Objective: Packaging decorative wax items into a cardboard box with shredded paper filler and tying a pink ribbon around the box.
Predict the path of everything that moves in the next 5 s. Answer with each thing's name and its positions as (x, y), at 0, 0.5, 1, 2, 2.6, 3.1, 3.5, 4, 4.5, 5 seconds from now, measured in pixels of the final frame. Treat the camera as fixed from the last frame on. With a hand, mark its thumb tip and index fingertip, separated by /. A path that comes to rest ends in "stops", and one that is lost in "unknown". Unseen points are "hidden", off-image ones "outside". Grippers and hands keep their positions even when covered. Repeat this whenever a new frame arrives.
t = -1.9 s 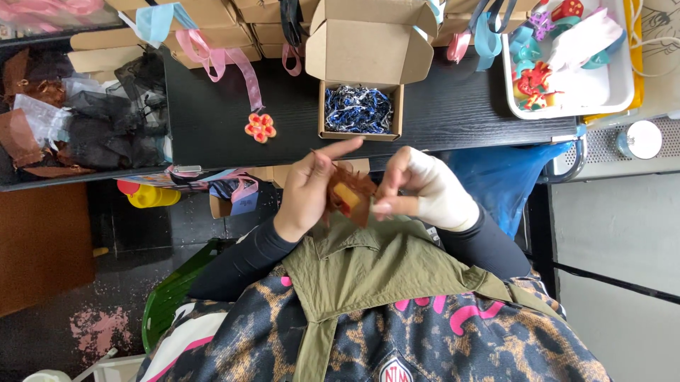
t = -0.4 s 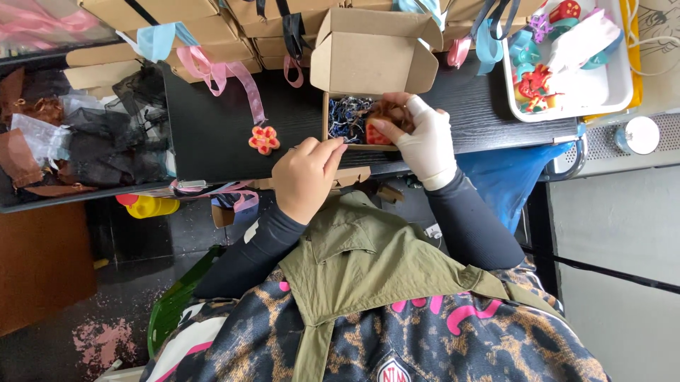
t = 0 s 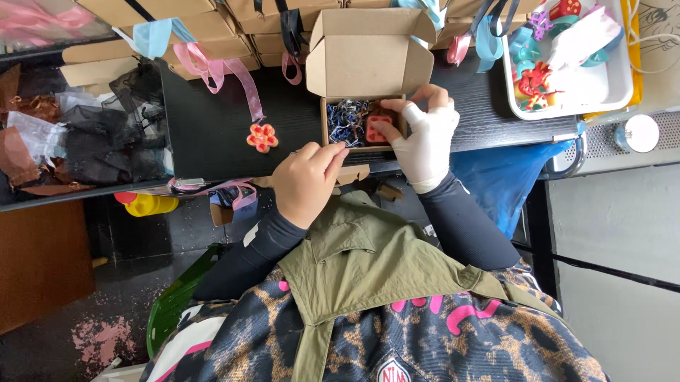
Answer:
red flower-shaped wax piece: (262, 137) (261, 138) (322, 165) (403, 177) (363, 204) (391, 229) (385, 225) (376, 195) (369, 181) (364, 180)
brown organza pouch: hidden hidden hidden (335, 175) (339, 180) (346, 218) (351, 203) (345, 191) (348, 186) (349, 180)
left hand: (345, 153)/(340, 145) (283, 155)/(244, 120) (330, 176)/(314, 144) (340, 171)/(335, 134) (332, 185)/(334, 164) (352, 235)/(340, 205) (360, 240)/(383, 171) (359, 210)/(360, 172) (367, 207)/(361, 171) (369, 200)/(362, 155)
right hand: (375, 126)/(386, 103) (382, 141)/(408, 109) (379, 161)/(390, 136) (414, 198)/(401, 158) (365, 233)/(356, 196) (413, 251)/(380, 217) (402, 255)/(378, 217) (380, 235)/(378, 179) (369, 205)/(383, 161) (364, 207)/(374, 163)

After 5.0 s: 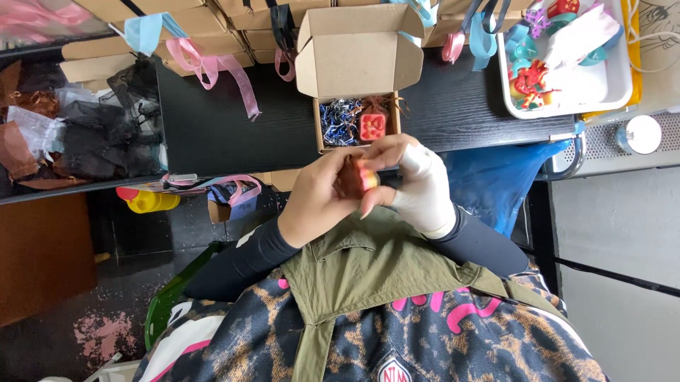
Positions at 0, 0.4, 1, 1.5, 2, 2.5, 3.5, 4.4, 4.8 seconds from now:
red flower-shaped wax piece: (364, 178) (358, 174) (355, 189) (359, 207) (353, 195) (341, 198) (353, 130) (342, 131) (344, 133)
brown organza pouch: (350, 178) (353, 178) (354, 189) (361, 199) (356, 184) (347, 189) (358, 123) (342, 123) (343, 125)
left hand: (370, 198)/(363, 153) (374, 202)/(363, 159) (374, 211)/(366, 169) (359, 184)/(381, 164) (344, 161)/(366, 149) (322, 147)/(352, 136) (328, 134)/(332, 121) (337, 141)/(329, 138) (347, 158)/(294, 94)
right hand: (365, 206)/(375, 161) (366, 193)/(373, 171) (370, 190)/(388, 170) (374, 198)/(390, 178) (366, 187)/(376, 178) (377, 199)/(393, 188) (353, 116)/(356, 96) (350, 152)/(351, 130) (395, 124)/(422, 93)

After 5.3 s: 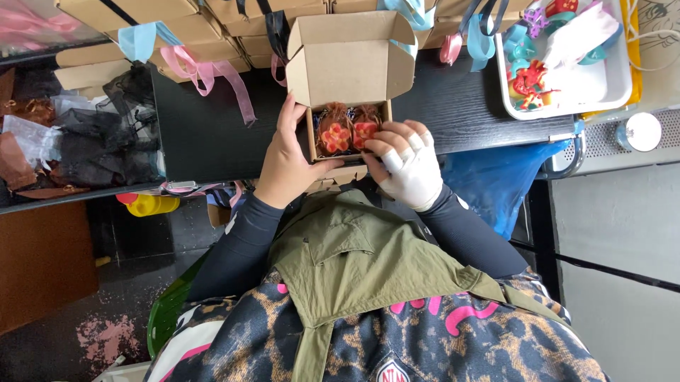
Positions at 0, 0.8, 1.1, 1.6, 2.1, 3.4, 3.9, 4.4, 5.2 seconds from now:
small cardboard box: (350, 106) (358, 121) (356, 149) (355, 177) (365, 183) (341, 119) (348, 98) (350, 92) (350, 92)
brown organza pouch with square wax piece: (365, 131) (371, 147) (370, 163) (372, 180) hidden hidden hidden hidden hidden
red flower-shaped wax piece: (335, 138) (341, 149) (338, 166) (335, 178) hidden hidden hidden hidden hidden
brown organza pouch: (334, 131) (340, 142) (337, 158) (334, 177) hidden hidden hidden hidden hidden
pink ribbon: hidden hidden hidden hidden hidden hidden (206, 193) (190, 192) (182, 191)
left hand: (342, 165)/(289, 94) (348, 175)/(288, 98) (346, 190)/(299, 122) (337, 196)/(312, 141) (348, 206)/(330, 167) (325, 159)/(332, 129) (144, 176)/(143, 168) (153, 188)/(147, 186) (133, 187)/(131, 186)
right hand: (369, 152)/(372, 140) (438, 120)/(420, 74) (436, 179)/(394, 110) (393, 221)/(408, 139) (402, 201)/(400, 155) (358, 171)/(352, 141) (363, 145)/(363, 120) stops

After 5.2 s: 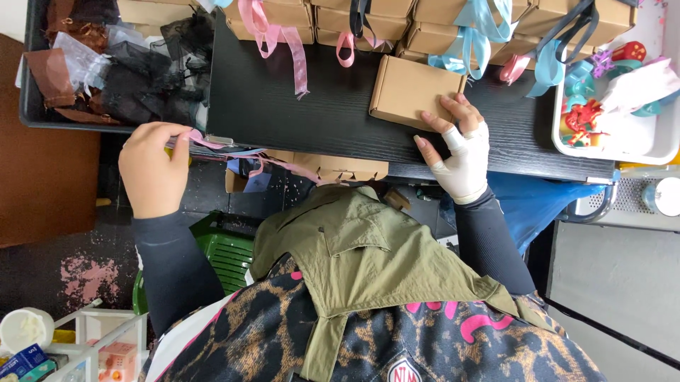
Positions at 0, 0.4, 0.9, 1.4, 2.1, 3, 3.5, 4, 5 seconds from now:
small cardboard box: (416, 94) (416, 94) (416, 94) (416, 94) (422, 93) (381, 165) (374, 168) (356, 162) (384, 129)
pink ribbon: (228, 152) (239, 161) (274, 172) (403, 172) (369, 180) (423, 184) (429, 192) (411, 209) (437, 136)
left hand: (183, 136)/(183, 135) (229, 185)/(222, 178) (370, 199)/(380, 191) (310, 179)/(321, 163) (335, 184)/(356, 171) (357, 134)/(369, 122) (361, 125)/(379, 121) (342, 117)/(376, 127) (380, 98)/(363, 90)
right hand: (417, 142)/(426, 117) (422, 143)/(429, 123) (384, 212)/(378, 194) (518, 163)/(520, 156) (427, 133)/(452, 91) (478, 169)/(444, 121) (450, 146)/(410, 169) (411, 195)/(410, 199) (464, 124)/(465, 97)

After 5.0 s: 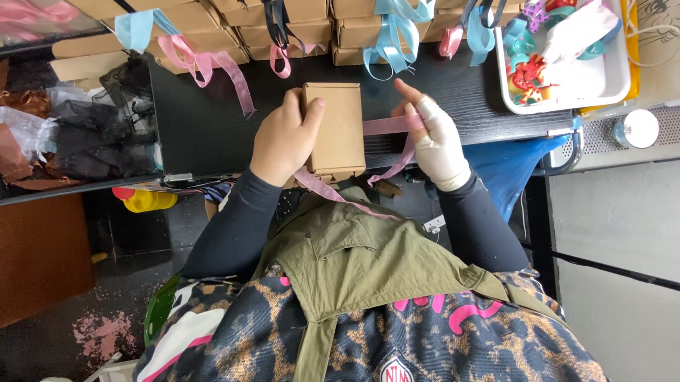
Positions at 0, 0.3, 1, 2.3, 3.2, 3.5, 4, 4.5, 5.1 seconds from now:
small cardboard box: (335, 129) (338, 129) (337, 111) (345, 142) (354, 122) (362, 141) (364, 147) (368, 147) (377, 152)
pink ribbon: (388, 125) (394, 129) (390, 190) (417, 135) (394, 113) (362, 134) (357, 141) (355, 147) (365, 151)
left hand: (319, 101)/(305, 96) (324, 110)/(288, 78) (402, 173)/(426, 123) (352, 190)/(376, 127) (375, 133)/(380, 99) (364, 128)/(363, 88) (357, 126)/(344, 78) (333, 142)/(351, 106) (339, 147)/(351, 108)
right hand: (407, 109)/(400, 82) (410, 127)/(399, 83) (370, 144)/(366, 134) (479, 120)/(468, 107) (313, 214)/(291, 197) (373, 104)/(378, 98) (372, 114)/(360, 89) (370, 151)/(396, 153) (395, 160)/(396, 180)

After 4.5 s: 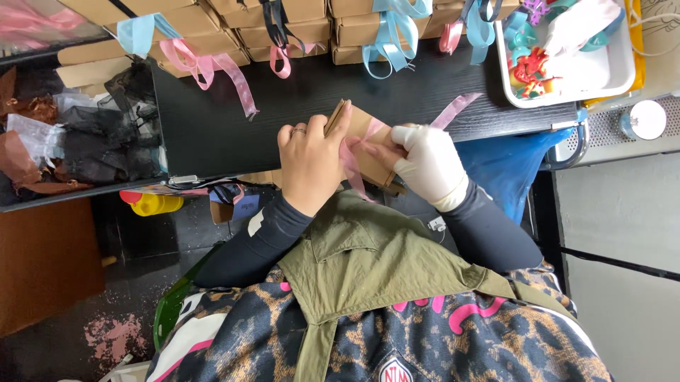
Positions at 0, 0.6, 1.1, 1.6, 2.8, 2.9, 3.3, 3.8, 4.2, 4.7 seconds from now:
small cardboard box: (367, 146) (376, 151) (400, 158) (412, 142) (363, 150) (362, 149) (359, 138) (361, 127) (363, 129) (368, 133)
pink ribbon: (354, 146) (364, 151) (399, 160) (390, 145) (363, 159) (361, 159) (359, 146) (360, 123) stops
left hand: (332, 142)/(349, 105) (337, 147)/(349, 107) (317, 148)/(327, 146) (338, 188)/(347, 191) (344, 157)/(340, 132) (342, 153)/(339, 130) (339, 142)/(328, 111) (341, 126)/(313, 85) (363, 147)/(348, 119) (339, 136)/(339, 111)
right hand: (368, 150)/(395, 152) (395, 159)/(396, 179) (435, 156)/(428, 165) (441, 143)/(418, 135) (398, 155)/(391, 156) (396, 155)/(388, 153) (389, 147)/(417, 150) (380, 120)/(409, 129) (383, 114)/(410, 127) (384, 110)/(407, 128)

